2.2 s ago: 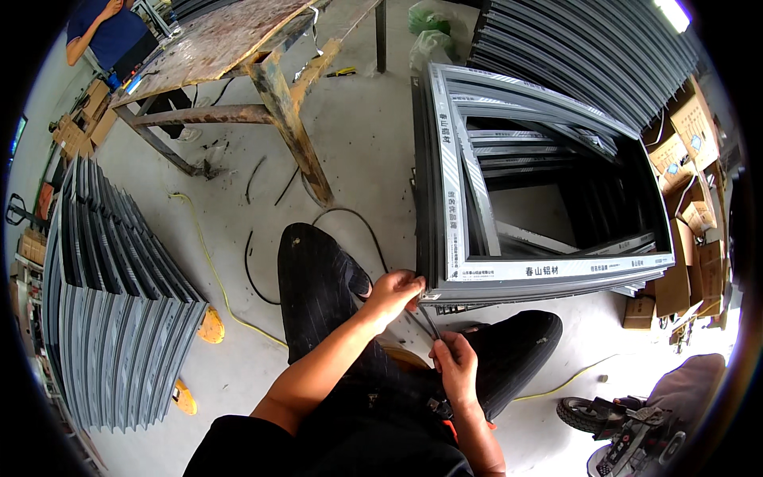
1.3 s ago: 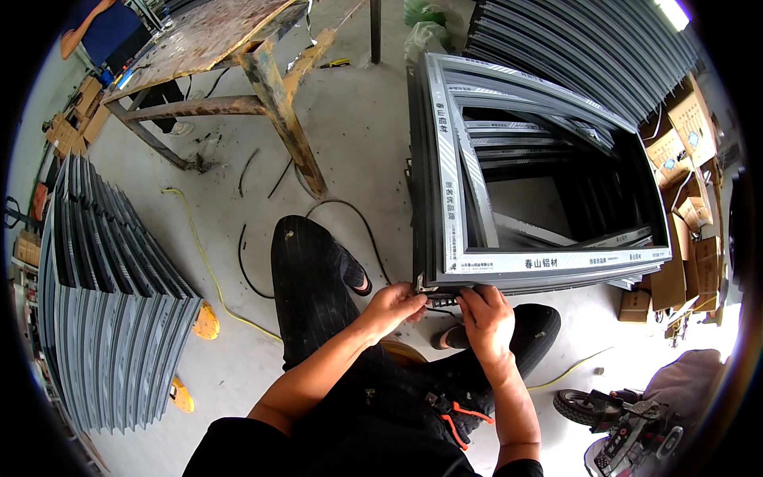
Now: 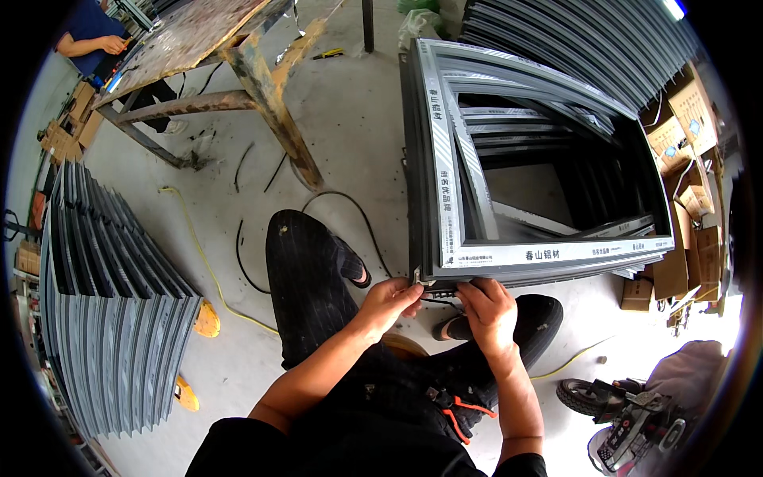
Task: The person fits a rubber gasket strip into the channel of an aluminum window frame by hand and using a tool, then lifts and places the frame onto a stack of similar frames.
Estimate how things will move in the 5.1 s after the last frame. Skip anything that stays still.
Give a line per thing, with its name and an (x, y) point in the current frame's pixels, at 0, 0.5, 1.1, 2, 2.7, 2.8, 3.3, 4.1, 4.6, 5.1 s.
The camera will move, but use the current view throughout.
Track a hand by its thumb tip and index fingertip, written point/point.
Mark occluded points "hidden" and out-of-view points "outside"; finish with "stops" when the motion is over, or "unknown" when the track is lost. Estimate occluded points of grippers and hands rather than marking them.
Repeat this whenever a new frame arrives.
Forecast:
gray aluminum window frame: (539, 167) (541, 167) (544, 167) (542, 161) (504, 140) (504, 144) (508, 150) (546, 157) (540, 147) (540, 147)
black rubber gasket strip: (439, 296) (443, 296) (448, 296) (560, 237) (463, 200) (467, 213) (520, 220) (573, 305) (613, 245) (566, 249)
left hand: (420, 286)/(425, 296) (433, 282)/(432, 287) (441, 287)/(442, 289) (415, 264)/(417, 268) (335, 113)/(340, 123) (336, 113)/(342, 123) (334, 117)/(341, 126) (442, 324)/(453, 301) (492, 341)/(494, 337) (562, 229)/(578, 221)
right hand: (466, 296)/(466, 285) (466, 296)/(464, 288) (468, 297)/(466, 286) (597, 231)/(602, 231) (567, 278)/(567, 251) (584, 303)/(588, 280) (635, 309)/(635, 301) (634, 387)/(654, 357) (711, 332)/(720, 311) (688, 383)/(699, 369)

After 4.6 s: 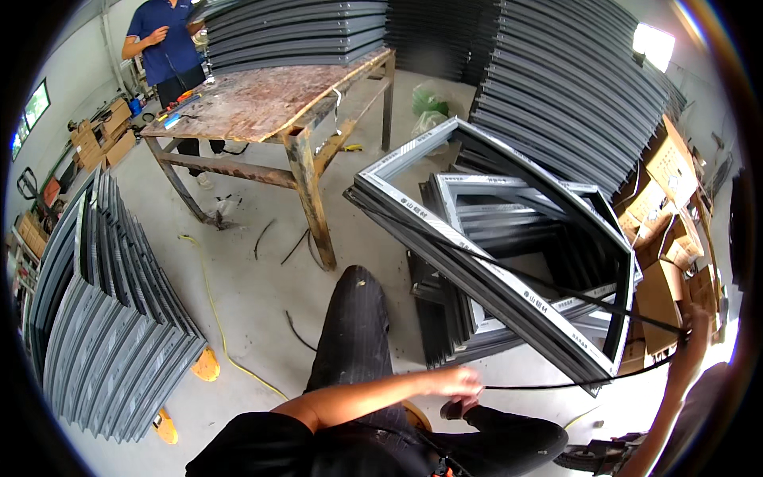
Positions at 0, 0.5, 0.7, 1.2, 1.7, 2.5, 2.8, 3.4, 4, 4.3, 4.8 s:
gray aluminum window frame: (507, 233) (507, 233) (507, 233) (500, 228) (484, 225) (479, 223) (483, 224) (492, 232) (491, 230) (490, 231) (499, 226)
black rubber gasket strip: (572, 296) (539, 311) (521, 327) (486, 308) (465, 313) (461, 298) (466, 297) (477, 302) (479, 295) (488, 312) (468, 292)
left hand: (476, 390)/(478, 389) (517, 281)/(533, 277) (515, 299)/(519, 307) (448, 277)/(448, 292) (359, 207)/(359, 215) (377, 215)/(380, 227) (394, 229)/(395, 239) (414, 251)/(413, 260) (362, 212)/(360, 220) (392, 231)/(394, 246) (409, 210)/(411, 221)
right hand: (686, 337)/(690, 315) (687, 401)/(697, 384) (657, 376)/(669, 351) (538, 340)/(542, 323) (543, 371)/(542, 358) (551, 325)/(547, 333) (552, 326)/(547, 336) (536, 338)/(532, 345) (552, 353)/(556, 339) (583, 337)/(586, 334) (536, 351)/(541, 328)

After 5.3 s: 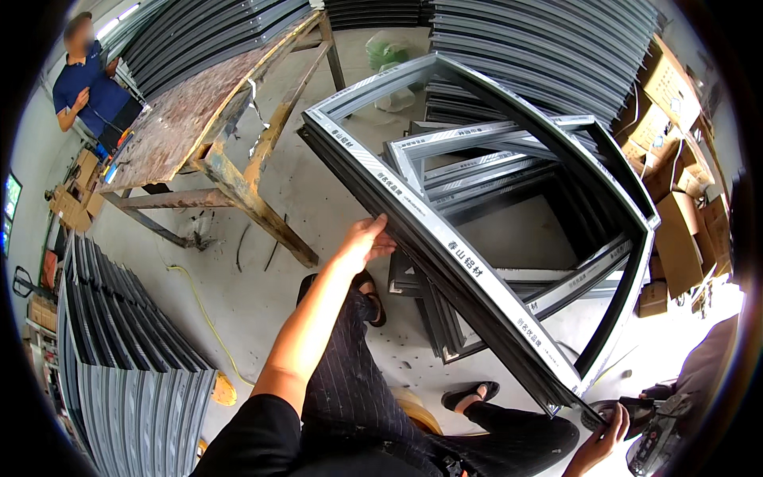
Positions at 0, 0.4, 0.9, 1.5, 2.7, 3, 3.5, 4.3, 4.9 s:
gray aluminum window frame: (489, 197) (493, 198) (492, 198) (493, 205) (502, 224) (501, 225) (502, 225) (503, 225) (508, 231)
black rubber gasket strip: (471, 310) (475, 315) (468, 310) (441, 368) (431, 394) (423, 378) (425, 383) (433, 386) (437, 398)
left hand: (382, 210)/(386, 223) (404, 235)/(405, 243) (379, 210)/(379, 218) (422, 262)/(426, 277) (398, 217)/(405, 227) (405, 219)/(406, 229) (409, 235)/(409, 247) (412, 267)/(417, 274) (422, 307)/(426, 317)
right hand: (606, 425)/(621, 403) (606, 415)/(615, 398) (605, 412)/(612, 397) (565, 371)/(570, 352) (447, 460)/(441, 457) (441, 457)/(437, 450) (441, 456)/(439, 449) (446, 440)/(434, 444) (453, 440)/(446, 438)

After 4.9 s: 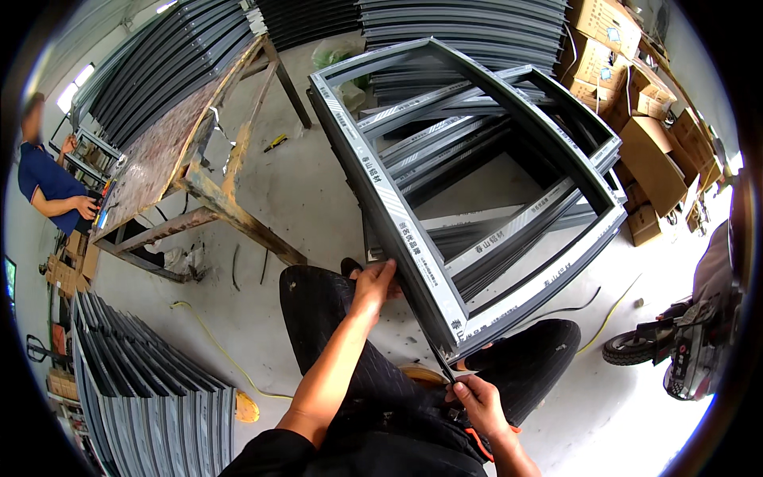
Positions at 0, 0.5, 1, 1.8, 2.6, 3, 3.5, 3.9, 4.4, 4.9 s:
black rubber gasket strip: (432, 346) (441, 356) (438, 352) (435, 352) (440, 363) (449, 372) (426, 372) (396, 367) (376, 369) (379, 366)
left hand: (394, 262)/(403, 274) (413, 295)/(419, 303) (395, 260)/(401, 275) (365, 191)/(367, 203) (423, 324)/(426, 328) (432, 332)/(434, 337) (408, 332)/(412, 340) (367, 319)/(373, 326) (364, 329)/(369, 342) (370, 327)/(377, 339)
right hand: (458, 385)/(452, 387) (458, 386)/(464, 379) (460, 387)/(465, 379) (453, 388)/(457, 380) (451, 386)/(457, 374) (479, 364)/(483, 352) (527, 267)/(538, 281) (496, 292)/(508, 311) (502, 310)/(512, 331) (511, 310)/(522, 333)

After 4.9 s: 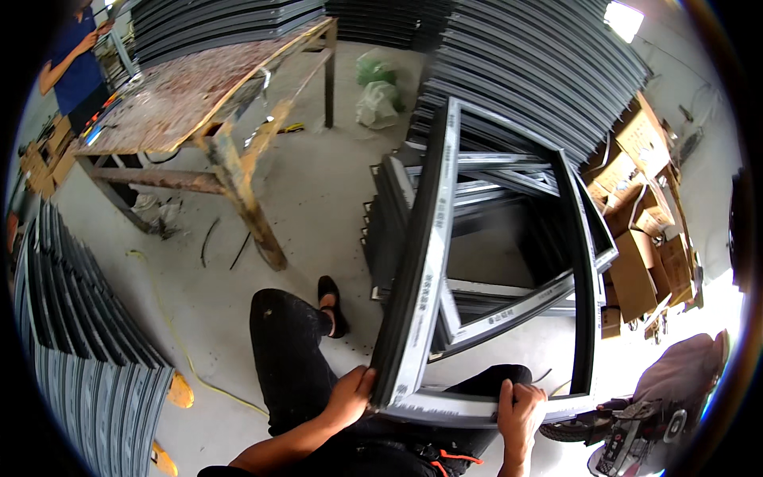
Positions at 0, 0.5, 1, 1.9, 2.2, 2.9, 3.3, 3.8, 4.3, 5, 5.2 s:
gray aluminum window frame: (501, 262) (526, 252) (523, 258) (516, 266) stops
black rubber gasket strip: (370, 408) (394, 370) (391, 387) (385, 388) (394, 383) (399, 389) (397, 385) (395, 384) (390, 382) (390, 388) (390, 389)
orange-handled cutters: (448, 460) (448, 460) (448, 460) (430, 457) (461, 442) (430, 415) (430, 407) (429, 405) (440, 470) (481, 465) (481, 465)
left hand: (371, 369)/(370, 380) (401, 324)/(398, 335) (405, 340)/(404, 350) (392, 386)/(386, 383) (396, 386)/(394, 392) (397, 385)/(393, 391) (395, 388)/(386, 387) (393, 388)/(388, 386) (391, 385)/(390, 382) (401, 360)/(404, 362) (402, 360)/(402, 361)
right hand: (509, 384)/(513, 404) (528, 345)/(529, 364) (530, 359)/(531, 376) (427, 461)/(437, 451) (461, 439)/(459, 432) (434, 441)/(427, 411) (440, 429)/(424, 399) (433, 421)/(426, 396) (437, 476)/(449, 455) (376, 405)/(372, 403) (383, 405)/(369, 412)

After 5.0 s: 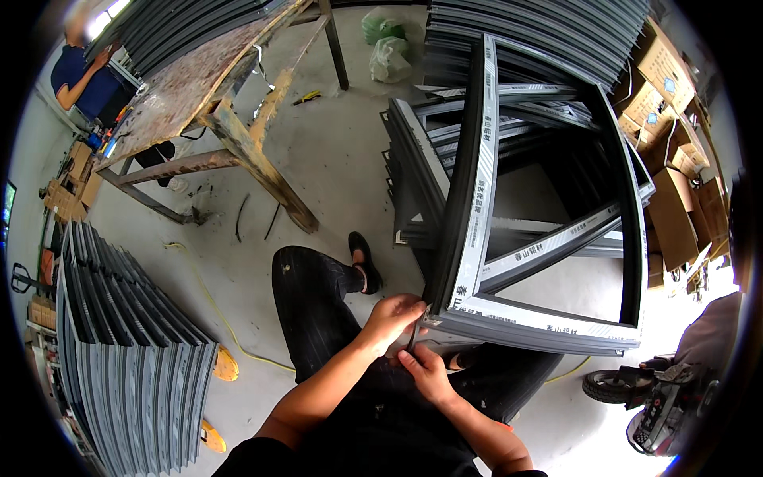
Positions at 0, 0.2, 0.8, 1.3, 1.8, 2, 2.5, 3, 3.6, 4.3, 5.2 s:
gray aluminum window frame: (546, 197) (546, 197) (546, 197) (534, 189) (542, 184) (542, 180) (539, 171) (539, 179) (506, 178) (495, 181) (494, 176)
black rubber gasket strip: (414, 336) (413, 338) (424, 342) (436, 327) (440, 321) (443, 316) (460, 288) (520, 291) (433, 263) (450, 306) (456, 315)
left hand: (422, 305)/(427, 308) (424, 305)/(426, 307) (413, 309)/(420, 316) (427, 321)/(428, 328) (440, 314)/(447, 322) (438, 314)/(447, 323) (415, 268)/(423, 283) (398, 241)/(406, 253) (347, 182)/(353, 189) (344, 160)/(348, 170) (355, 173)/(361, 184)
right hand: (400, 356)/(398, 354) (406, 356)/(393, 363) (424, 360)/(426, 357) (452, 341)/(453, 331) (457, 336)/(456, 323) (456, 337)/(455, 323) (533, 345)/(536, 329) (578, 301)/(584, 295) (512, 327)/(515, 305) (515, 384)/(514, 380) (510, 379)/(507, 372)

